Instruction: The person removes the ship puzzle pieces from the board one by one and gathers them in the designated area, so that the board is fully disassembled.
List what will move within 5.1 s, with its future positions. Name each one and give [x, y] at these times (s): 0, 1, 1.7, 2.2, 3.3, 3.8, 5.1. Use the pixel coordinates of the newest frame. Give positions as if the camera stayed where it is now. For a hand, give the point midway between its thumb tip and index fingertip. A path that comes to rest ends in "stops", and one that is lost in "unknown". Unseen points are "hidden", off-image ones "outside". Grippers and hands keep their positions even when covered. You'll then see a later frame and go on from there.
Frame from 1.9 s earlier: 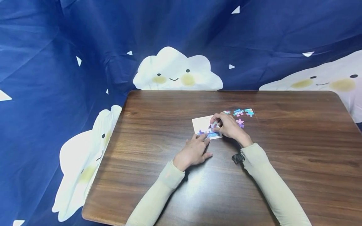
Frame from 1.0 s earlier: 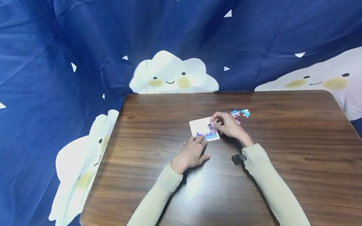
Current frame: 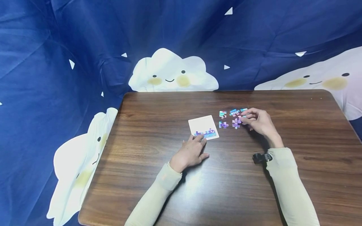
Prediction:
purple and pink edge puzzle piece: [242, 119] [246, 123] stops
right hand: [245, 117] [251, 121] [239, 116] [221, 123] [206, 130] stops

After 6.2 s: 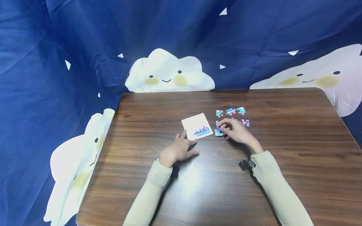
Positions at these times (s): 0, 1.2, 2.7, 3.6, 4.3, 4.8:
right hand: [223, 128] [219, 127] [202, 129] stops

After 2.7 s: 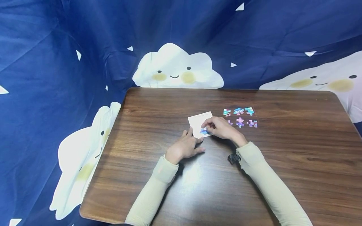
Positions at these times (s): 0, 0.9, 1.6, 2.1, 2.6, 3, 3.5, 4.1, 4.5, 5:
blue ship-hull edge puzzle piece: [204, 132] [204, 132] [204, 132] [205, 131] [205, 131] [205, 131] [214, 127] [232, 130] [239, 133] [239, 135]
right hand: [209, 128] [209, 129] [210, 128] [211, 128] [211, 129] [211, 130] [219, 125] [240, 128] [246, 132] [247, 134]

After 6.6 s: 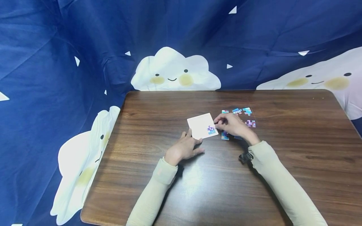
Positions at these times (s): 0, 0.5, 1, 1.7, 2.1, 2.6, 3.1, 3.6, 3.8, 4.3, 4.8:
blue corner puzzle piece with purple tab: [211, 130] [212, 130] [212, 130] [211, 130] [212, 129] [211, 130] [218, 130] [235, 131] [240, 133] [253, 136] [255, 137]
right hand: [220, 124] [214, 130] [214, 132] [214, 131] [214, 129] [215, 127] [221, 125] [239, 127] [245, 128] [257, 131] [260, 132]

